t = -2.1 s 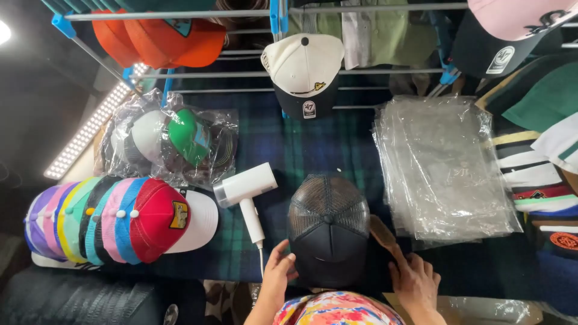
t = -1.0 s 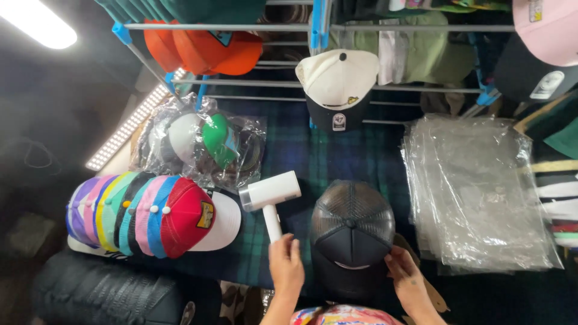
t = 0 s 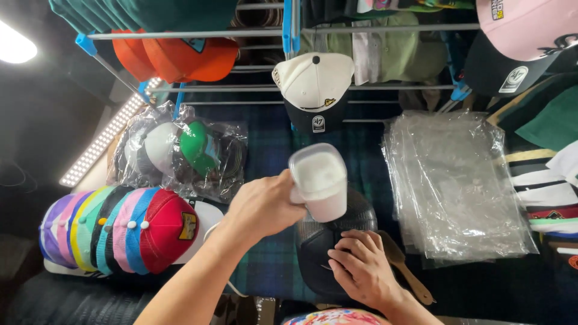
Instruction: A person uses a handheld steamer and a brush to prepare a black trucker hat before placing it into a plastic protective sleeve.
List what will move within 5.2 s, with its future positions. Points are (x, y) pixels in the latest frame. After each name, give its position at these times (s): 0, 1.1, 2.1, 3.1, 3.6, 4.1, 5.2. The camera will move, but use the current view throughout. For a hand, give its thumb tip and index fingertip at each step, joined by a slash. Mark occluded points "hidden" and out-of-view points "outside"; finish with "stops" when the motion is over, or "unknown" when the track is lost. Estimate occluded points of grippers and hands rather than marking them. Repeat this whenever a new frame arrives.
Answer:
white handheld steamer: (319, 185) (317, 188) (293, 165) (263, 216) (265, 231) (273, 193) (359, 187)
left hand: (295, 210)/(290, 190) (293, 207)/(290, 191) (272, 184)/(273, 185) (259, 237)/(260, 237) (269, 247)/(267, 252) (268, 207)/(264, 210) (330, 201)/(320, 191)
right hand: (332, 260)/(331, 255) (326, 259)/(329, 250) (329, 257)/(331, 250) (340, 230)/(346, 201) (341, 229)/(346, 200) (341, 230)/(346, 202) (340, 242)/(347, 235)

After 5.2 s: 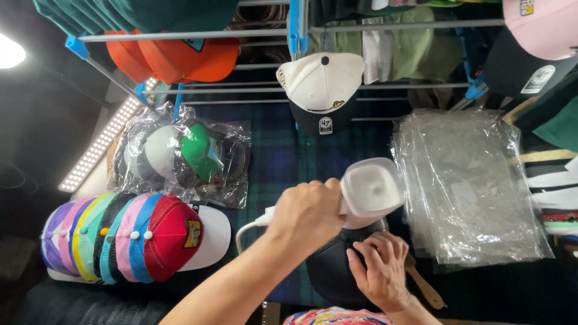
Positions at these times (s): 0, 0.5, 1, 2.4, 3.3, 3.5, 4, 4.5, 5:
white handheld steamer: (368, 195) (336, 197) (318, 162) (366, 183) (283, 246) (352, 234) (401, 223) (377, 206) (371, 153)
left hand: (339, 212)/(328, 201) (307, 218)/(298, 208) (311, 180)/(299, 172) (333, 196)/(326, 195) (301, 275)/(298, 261) (388, 276)/(368, 246) (369, 284)/(382, 271) (368, 279)/(381, 262) (378, 263)/(379, 258)
right hand: (349, 252)/(356, 245) (348, 253)/(355, 247) (350, 252)/(356, 246) (351, 254)/(357, 247) (350, 266)/(355, 253) (373, 294)/(367, 275) (408, 262)/(404, 232) (393, 246)/(408, 221) (386, 159)/(397, 160)

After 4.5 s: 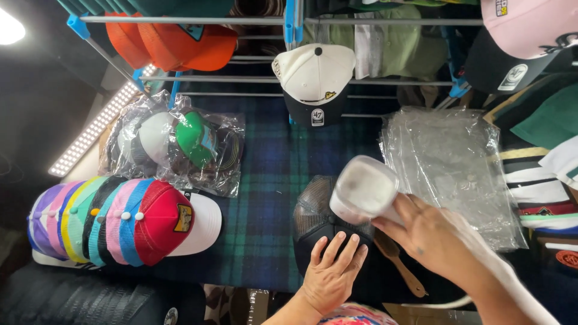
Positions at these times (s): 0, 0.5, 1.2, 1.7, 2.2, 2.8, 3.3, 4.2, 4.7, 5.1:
white handheld steamer: (364, 192) (360, 143) (364, 143) (395, 188) (421, 226) (377, 200) (353, 188) (395, 186) (414, 215) (375, 200)
left hand: (353, 263)/(366, 248) (363, 246)/(364, 242) (366, 249)/(367, 237) (360, 249)/(364, 239) stops
right hand: (378, 230)/(392, 207) (373, 148)/(384, 151) (380, 143)/(389, 155) (412, 188)/(413, 196) (435, 247)/(431, 247) (389, 243)/(401, 219) (364, 226)/(378, 195) (409, 187)/(414, 206) (420, 251)/(428, 234) (386, 243)/(400, 214)

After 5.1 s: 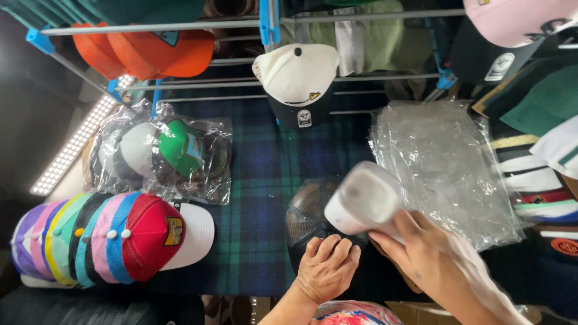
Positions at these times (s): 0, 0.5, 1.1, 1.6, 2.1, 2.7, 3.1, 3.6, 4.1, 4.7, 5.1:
white handheld steamer: (364, 200) (354, 202) (366, 160) (403, 212) (401, 217) (351, 170) (399, 179) (299, 198) (318, 178) (327, 170) (281, 154)
left hand: (351, 255)/(357, 248) (351, 256)/(358, 246) (353, 251)/(359, 245) (350, 254)/(356, 247) (353, 254)/(355, 250) (352, 253)/(356, 250) (351, 251)/(356, 248) (320, 234)/(315, 231) (301, 205)/(301, 186) (303, 193)/(300, 188) (279, 175)/(263, 176)
right hand: (377, 245)/(390, 213) (365, 246)/(380, 215) (378, 158)/(384, 165) (418, 222)/(414, 230) (407, 254)/(422, 239) (364, 200)/(377, 182) (416, 189)/(416, 197) (314, 285)/(314, 247) (320, 261)/(318, 251) stops

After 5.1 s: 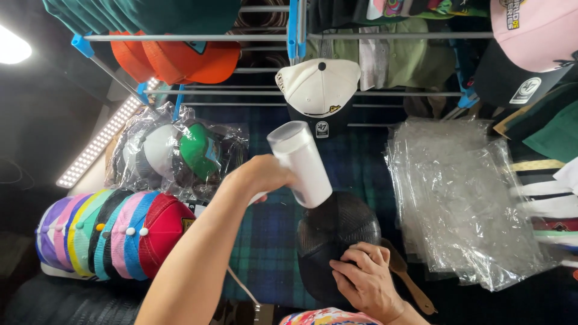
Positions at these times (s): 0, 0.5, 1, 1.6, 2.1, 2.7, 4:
white handheld steamer: (300, 165) (365, 190) (265, 234) (270, 203) (263, 199) (305, 261) (303, 305)
left hand: (297, 186)/(280, 185) (338, 212)/(325, 204) (266, 259)/(261, 237) (268, 219)/(266, 221) (265, 230)/(255, 221) (308, 291)/(301, 259) outside/(299, 318)
right hand: (334, 271)/(331, 264) (335, 271)/(333, 259) (339, 271)/(347, 239) (340, 272)/(346, 239) (341, 237)/(347, 220) (350, 232)/(346, 209) (352, 225)/(346, 208)

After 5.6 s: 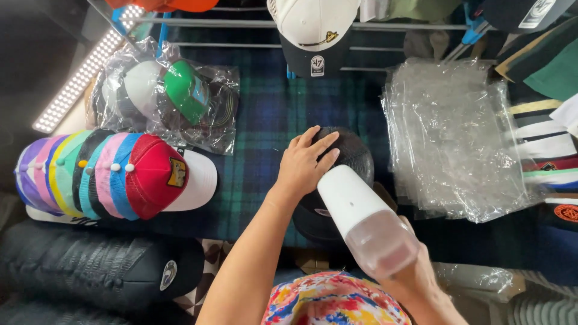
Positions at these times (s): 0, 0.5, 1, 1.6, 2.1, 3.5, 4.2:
white handheld steamer: hidden hidden (392, 242) (310, 250) (397, 240) (284, 224) (244, 169)
wooden brush: (386, 198) (386, 198) (386, 198) (386, 198) (386, 198) (386, 198) (387, 220)
left hand: (336, 153)/(335, 134) (336, 154)/(335, 134) (290, 203)/(295, 196) (289, 213)/(292, 222) (292, 215)/(293, 221) (317, 287)/(322, 269) (246, 176)/(249, 176)

